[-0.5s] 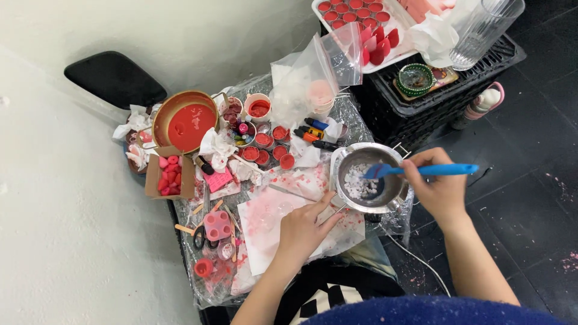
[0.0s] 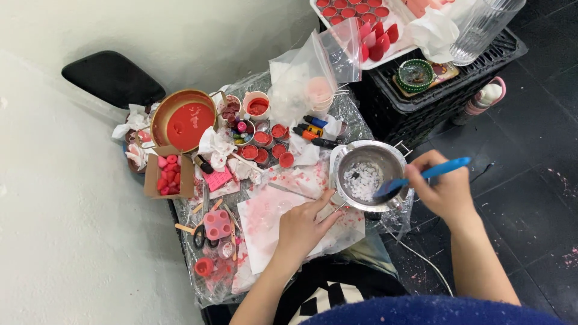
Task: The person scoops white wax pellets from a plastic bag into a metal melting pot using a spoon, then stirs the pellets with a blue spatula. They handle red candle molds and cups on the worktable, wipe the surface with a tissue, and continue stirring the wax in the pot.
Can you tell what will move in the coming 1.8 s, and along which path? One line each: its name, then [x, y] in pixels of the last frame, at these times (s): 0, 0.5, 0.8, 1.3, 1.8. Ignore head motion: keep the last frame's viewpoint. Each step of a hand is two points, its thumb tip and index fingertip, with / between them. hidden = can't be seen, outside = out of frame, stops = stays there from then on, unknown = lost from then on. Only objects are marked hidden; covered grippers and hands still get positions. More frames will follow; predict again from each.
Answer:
blue spatula: [423, 176] [407, 184] [406, 180] [397, 174] [405, 176]
right hand: [412, 165]/[416, 167] [395, 182]/[402, 184] [395, 171]/[396, 175] [393, 160]/[390, 169] [395, 172]/[402, 166]

